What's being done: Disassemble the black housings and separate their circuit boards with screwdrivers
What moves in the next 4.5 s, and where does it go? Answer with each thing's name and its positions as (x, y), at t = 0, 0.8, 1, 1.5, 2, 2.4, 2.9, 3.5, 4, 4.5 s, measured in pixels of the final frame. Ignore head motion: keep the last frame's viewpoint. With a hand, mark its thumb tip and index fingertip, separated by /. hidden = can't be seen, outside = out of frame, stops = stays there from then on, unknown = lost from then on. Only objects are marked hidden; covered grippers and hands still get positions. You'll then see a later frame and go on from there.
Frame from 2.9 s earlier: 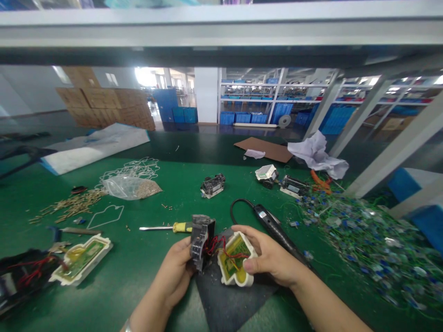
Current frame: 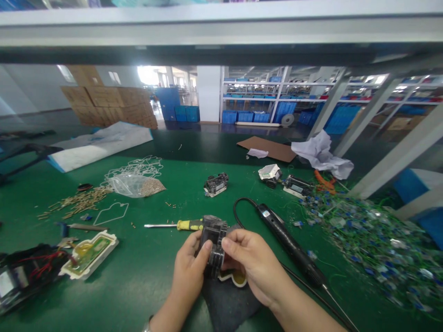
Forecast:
open black housing with red wires: (213, 245) (214, 244) (216, 244) (210, 242) (204, 245) (206, 241) (206, 239) (207, 236) (212, 238) (212, 239)
black electric screwdriver: (289, 243) (289, 243) (289, 243) (289, 243) (289, 243) (286, 232) (306, 180) (244, 206) (253, 207) (251, 196)
left hand: (214, 239)/(213, 234) (215, 240)/(216, 234) (215, 240)/(215, 234) (208, 236)/(208, 228) (194, 226)/(204, 230) (208, 240)/(207, 228) (208, 240)/(208, 223) (206, 236)/(206, 222) (209, 240)/(212, 226) (209, 244)/(213, 227)
right hand: (223, 237)/(224, 247) (220, 242)/(224, 249) (217, 239)/(222, 248) (288, 261)/(277, 265) (292, 281)/(276, 275) (289, 239)/(284, 220) (294, 195)/(301, 172) (257, 201)/(285, 174) (260, 198)/(283, 174) (255, 196)/(268, 175)

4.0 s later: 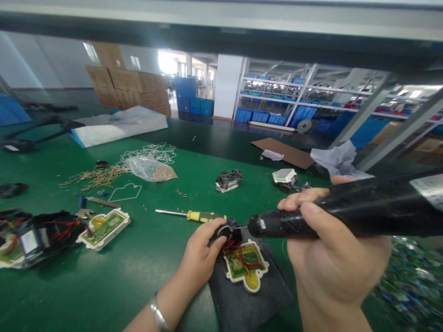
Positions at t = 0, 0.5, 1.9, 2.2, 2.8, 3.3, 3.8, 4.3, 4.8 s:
open black housing with red wires: (229, 234) (231, 235) (233, 242) (233, 242) (233, 242) (226, 234) (223, 235) (220, 228) (224, 232)
white cover with circuit board: (246, 265) (246, 265) (250, 260) (251, 262) (248, 262) (247, 262) (249, 269) (235, 234) (249, 246)
thin white rubber gasket: hidden (234, 259) (273, 304) (269, 305) (261, 306) (280, 294) (313, 273) (298, 281) hidden
yellow-handled screwdriver: (189, 216) (189, 216) (189, 216) (189, 216) (189, 216) (189, 222) (192, 225) stops
left hand: (222, 236)/(226, 222) (222, 240)/(228, 223) (247, 290)/(263, 291) (251, 285)/(260, 279) (241, 272)/(238, 281) (230, 263)/(233, 269) (231, 270)/(233, 277) (224, 237)/(216, 248) (238, 251)/(233, 260)
right hand: (303, 202)/(335, 179) (294, 198)/(307, 178) (341, 228)/(358, 213) (365, 239)/(385, 209) (290, 265)/(302, 243) (297, 239)/(312, 216) (312, 229)/(333, 224) (303, 226)/(320, 215) (301, 265)/(290, 226)

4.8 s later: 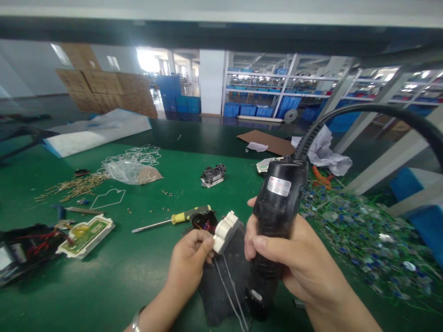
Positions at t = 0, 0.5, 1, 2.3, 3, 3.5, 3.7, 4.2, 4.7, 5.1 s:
open black housing with red wires: (203, 222) (204, 232) stops
white cover with circuit board: (225, 231) (239, 250) (239, 250) (239, 250) (238, 252) (234, 262) stops
black electric screwdriver: (274, 231) (308, 221) (328, 200) (419, 221) (400, 201) (350, 214) (319, 210) (302, 216) (305, 216) (307, 215)
thin white rubber gasket: (231, 290) (241, 312) (213, 279) (116, 189) (105, 196) stops
left hand: (217, 238)/(214, 247) (235, 316)/(244, 305) (205, 290)/(189, 305) (124, 186)/(111, 165) (234, 267)/(231, 244) (238, 292)/(228, 247) (243, 284)/(229, 246) (247, 293)/(230, 247) (240, 281)/(232, 250) (239, 279)/(231, 250)
right hand: (254, 238)/(250, 206) (284, 236)/(278, 199) (280, 208)/(296, 186) (349, 214)/(379, 181) outside/(361, 179) (378, 215)/(318, 190) (357, 219)/(298, 186) (322, 209)/(282, 190) (265, 225)/(275, 206) (261, 227)/(269, 209)

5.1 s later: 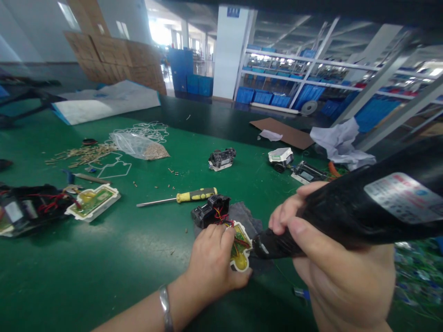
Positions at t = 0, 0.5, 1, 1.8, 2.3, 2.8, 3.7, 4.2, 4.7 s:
open black housing with red wires: (210, 212) (210, 212) (210, 212) (210, 212) (210, 212) (212, 200) stops
white cover with circuit board: (238, 247) (238, 248) (238, 248) (239, 249) (240, 252) (229, 231) (226, 230) (226, 230) (230, 231)
black electric screwdriver: (356, 205) (358, 202) (364, 201) (363, 200) (305, 200) (401, 237) (319, 195) (311, 198) (313, 200)
left hand: (242, 263)/(237, 235) (241, 264)/(237, 236) (241, 263)/(237, 236) (240, 263)/(238, 236) (242, 267)/(239, 236) (234, 247)/(227, 221) (224, 246)/(227, 251) (116, 158)/(109, 147) (224, 249)/(220, 217)
right hand: (287, 213)/(299, 195) (288, 213)/(298, 194) (292, 210)/(302, 188) (290, 210)/(299, 194) (257, 218)/(263, 196) (435, 219)/(427, 179) (280, 198)/(285, 186) (281, 200)/(283, 189) (282, 199)/(284, 185)

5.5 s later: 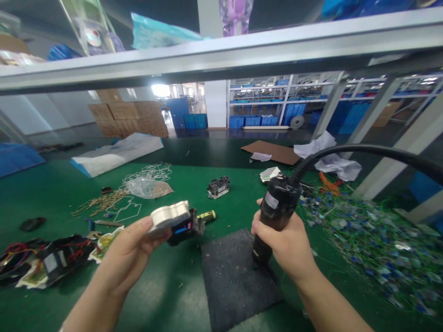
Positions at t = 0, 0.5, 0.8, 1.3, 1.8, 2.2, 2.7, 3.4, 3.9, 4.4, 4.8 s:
open black housing with red wires: (186, 230) (152, 239) (135, 244) (129, 244) stops
white cover with circuit board: (170, 217) (160, 251) (156, 265) (147, 259) stops
black electric screwdriver: (274, 218) (275, 215) (275, 216) (274, 217) (274, 218) (330, 199) (306, 229) (296, 237) stops
black housing with white base: (219, 187) (219, 187) (219, 187) (219, 187) (220, 187) (221, 220) (235, 260) (235, 260) (229, 255) (224, 256) (220, 251)
right hand: (252, 219)/(257, 207) (254, 217)/(258, 206) (254, 217)/(258, 209) (255, 218)/(258, 212) (254, 218)/(256, 213) (297, 188)/(307, 187) (289, 225)/(294, 220) (346, 240)/(344, 243) (261, 266)/(249, 245) (236, 243)/(237, 245) (230, 239)/(226, 240)

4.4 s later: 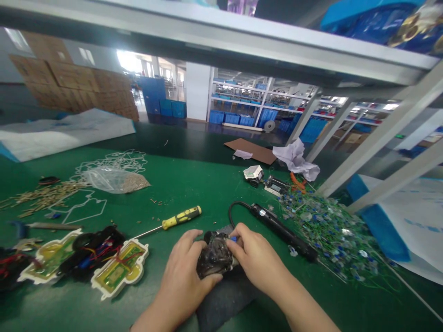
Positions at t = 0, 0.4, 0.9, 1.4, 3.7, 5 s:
black housing with white base: (217, 255) (212, 251) (215, 252) (218, 262) (239, 264) (250, 259)
blue-handled cutting pliers: (22, 234) (22, 234) (22, 234) (22, 234) outside (316, 247)
left hand: (209, 272)/(208, 251) (214, 267)/(209, 240) (215, 268)/(210, 253) (220, 275)/(217, 258) (35, 192)/(26, 196) (259, 274)/(251, 243)
right hand: (230, 241)/(230, 243) (224, 238)/(219, 239) (235, 247)/(231, 246) (236, 257)/(238, 258) (274, 236)/(260, 232) (318, 252)/(301, 249)

